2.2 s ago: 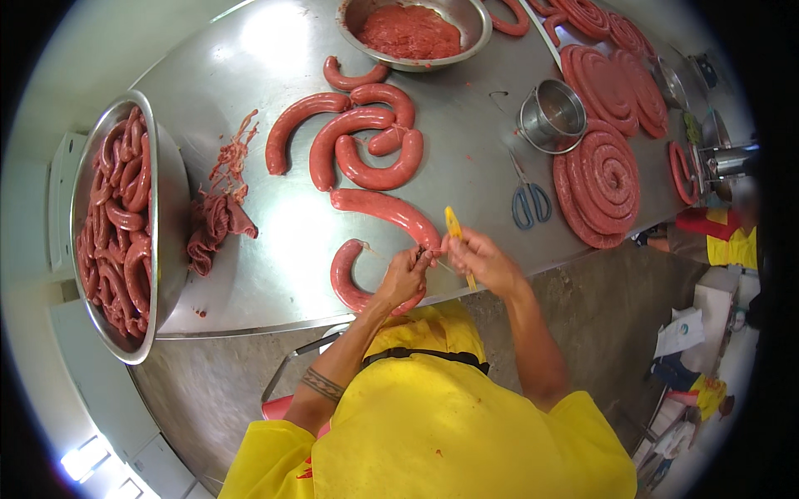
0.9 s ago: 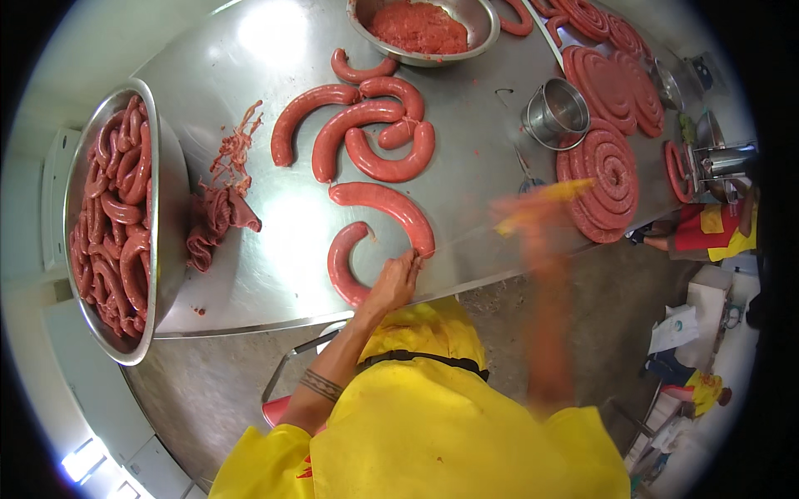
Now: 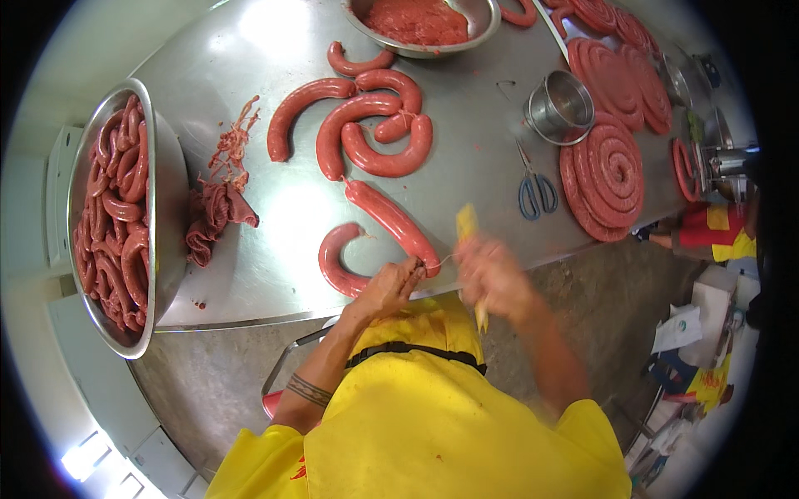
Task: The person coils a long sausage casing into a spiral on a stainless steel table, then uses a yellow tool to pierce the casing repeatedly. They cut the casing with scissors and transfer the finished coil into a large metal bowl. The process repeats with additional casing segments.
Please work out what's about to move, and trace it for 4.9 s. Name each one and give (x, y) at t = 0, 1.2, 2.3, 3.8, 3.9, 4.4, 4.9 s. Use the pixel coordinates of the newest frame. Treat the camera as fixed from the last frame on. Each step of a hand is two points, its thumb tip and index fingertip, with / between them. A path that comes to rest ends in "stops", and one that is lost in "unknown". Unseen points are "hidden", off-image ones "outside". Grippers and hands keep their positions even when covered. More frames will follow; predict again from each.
yellow twine needle: (473, 264) (447, 194) (334, 288) (309, 255) (296, 254) (319, 261) (280, 272)
string of sausage links: (378, 206) (388, 183) (367, 191) (353, 193) (348, 193) (368, 186) (365, 185)
left hand: (423, 271)/(418, 272) (329, 214)/(294, 197) (336, 276)/(380, 287) (297, 240)/(311, 234) (286, 233)/(293, 238) (301, 231)/(307, 234) (306, 250)/(314, 251)
right hand: (524, 210)/(519, 212) (428, 208)/(444, 192) (342, 303)/(350, 300) (305, 266)/(313, 265) (294, 265)/(304, 265) (317, 271)/(325, 272) (275, 284)/(272, 280)

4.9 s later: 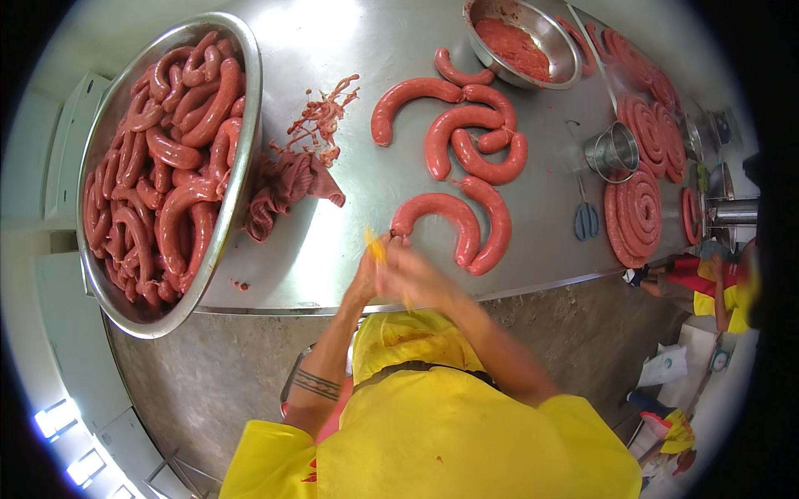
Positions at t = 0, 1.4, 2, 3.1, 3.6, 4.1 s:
yellow twine needle: (381, 256) (529, 188) (364, 235) (352, 221) (437, 240) (568, 180)
left hand: (398, 239)/(400, 242) (390, 246)/(397, 254) (361, 243)/(365, 237) (346, 243)/(346, 245) (344, 253)/(344, 251) (343, 259)/(340, 263)
right hand: (376, 268)/(366, 264) (530, 178)/(513, 172) (355, 245)/(348, 236) (361, 247)/(353, 240) (445, 250)/(440, 241) (535, 166)/(528, 169)

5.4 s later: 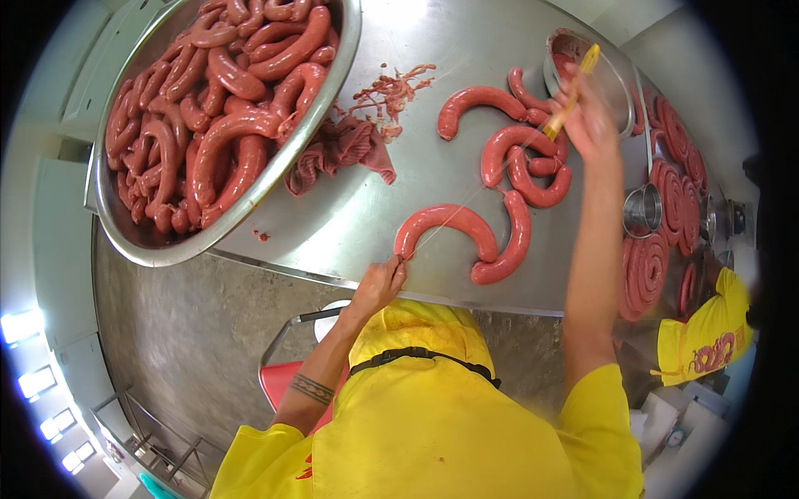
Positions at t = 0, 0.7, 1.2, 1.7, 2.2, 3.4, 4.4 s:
yellow twine needle: (572, 94) (364, 239) (496, 272) (493, 208) (363, 226) (551, 224) (551, 224)
blue-handled scissors: (601, 256) (601, 256) (601, 256) (601, 256) (601, 256) (595, 253) (567, 284)
string of sausage links: (512, 200) (512, 198) (511, 198) (498, 179) (511, 197) (499, 199) (510, 198)
left hand: (401, 263)/(401, 266) (360, 232)/(362, 233) (369, 231)/(376, 233) (363, 235)/(361, 238) (343, 239)/(344, 235) (342, 250)/(343, 252) (368, 239)/(350, 225)
right hand: (580, 86)/(567, 78) (377, 248)/(373, 240) (498, 271)/(494, 265) (477, 211)/(471, 212) (377, 235)/(364, 228) (588, 251)/(596, 252) (565, 313)/(576, 311)

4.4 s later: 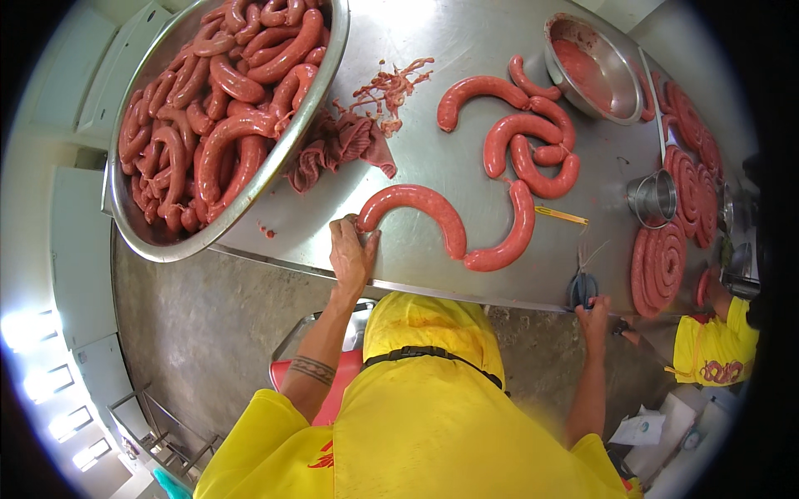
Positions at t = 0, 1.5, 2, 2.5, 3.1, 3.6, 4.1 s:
blue-handled scissors: (582, 279) (430, 264) (594, 267) (590, 220) (604, 219) (598, 220) (568, 229)
string of sausage links: (516, 188) (504, 186) (513, 190) (501, 185) (519, 168) (468, 173) (450, 168)
left hand: (373, 234)/(355, 220) (349, 205)/(362, 215) (421, 223)/(426, 198) (473, 180)/(464, 153) (500, 175)/(506, 149) (381, 155)/(396, 140) (512, 165)/(507, 153)
right hand: (579, 309)/(591, 307) (463, 282)/(440, 290) (574, 277)/(582, 278) (568, 232)/(577, 225) (589, 235)/(598, 233) (588, 238)/(599, 223) (558, 227)/(546, 234)

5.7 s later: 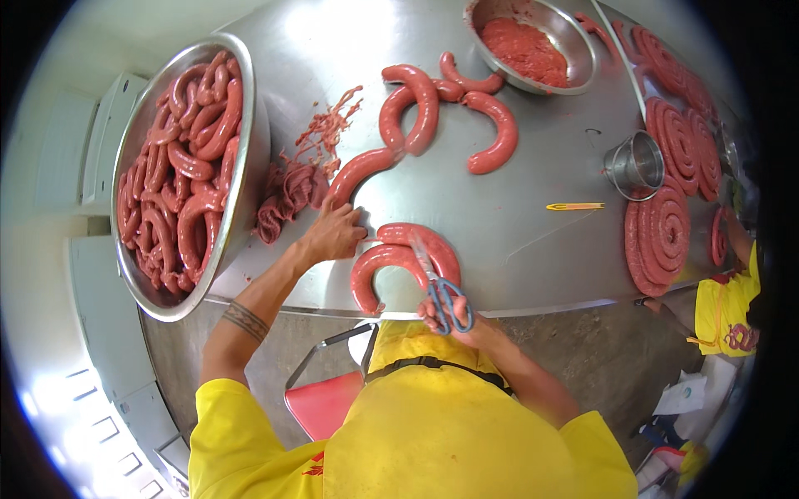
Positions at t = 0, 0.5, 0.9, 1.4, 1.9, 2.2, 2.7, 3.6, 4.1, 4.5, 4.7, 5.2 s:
blue-handled scissors: (438, 291) (369, 259) (539, 228) (598, 190) stops
string of sausage links: (393, 162) (380, 157) (389, 156) (398, 156) (421, 183) (435, 178) (446, 170) (426, 216) (164, 230) (77, 127) (95, 110) (145, 143)
left hand: (358, 246)/(358, 237) (349, 235)/(344, 231) (370, 206)/(361, 193) (384, 157)/(382, 130) (434, 287)/(439, 256) (443, 267)/(450, 244) (458, 249)/(460, 226) (430, 158)/(443, 179) (100, 51)/(107, 107) unknown
right hand: (473, 301)/(436, 312) (386, 255)/(373, 284) (525, 244)/(530, 242) (529, 214)/(537, 208) (445, 233)/(457, 201) (461, 229)/(471, 203) (479, 108)/(486, 96) (440, 264)/(471, 192) (386, 274)/(406, 185) (451, 237)/(468, 210) (455, 244)/(472, 220) (455, 256)/(477, 226)

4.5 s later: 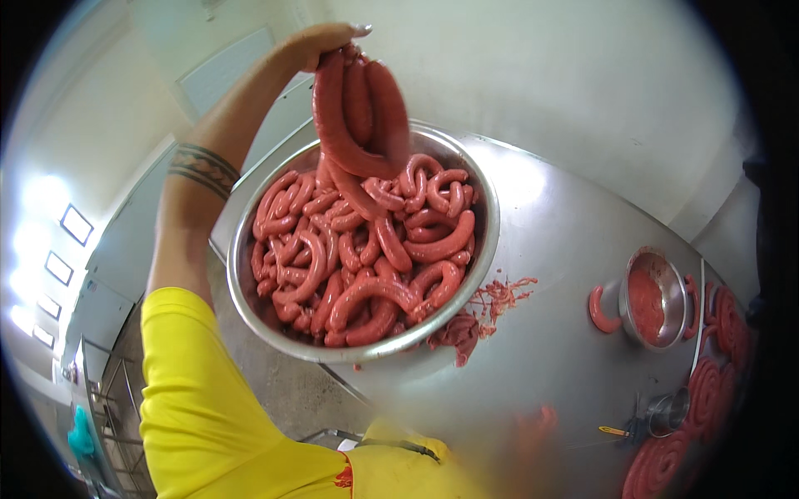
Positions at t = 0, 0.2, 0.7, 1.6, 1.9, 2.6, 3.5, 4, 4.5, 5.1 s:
string of sausage links: (361, 125) (350, 115) (325, 167) hidden hidden hidden hidden hidden hidden hidden
spiral sausage coil: (658, 469) (658, 469) (658, 469) (658, 469) (658, 469) (659, 458) (654, 458) (592, 384) (571, 397) (570, 387)
left hand: (373, 28)/(354, 49) (361, 52)/(354, 72) (288, 149)/(292, 157) (658, 379)/(669, 381) (648, 396)/(646, 395) (677, 435)/(676, 427) (662, 448)/(662, 429) (560, 386)/(578, 367) (545, 395)/(555, 379) (513, 403)/(509, 387)
right hand: (520, 422)/(544, 409) (518, 428)/(542, 417) (517, 437)/(544, 423) (628, 452)/(628, 450) (642, 490)/(639, 490) (652, 494)/(652, 483) (652, 479)/(651, 461) (588, 424)/(590, 407) (567, 418)/(579, 400) (540, 423)/(556, 400)

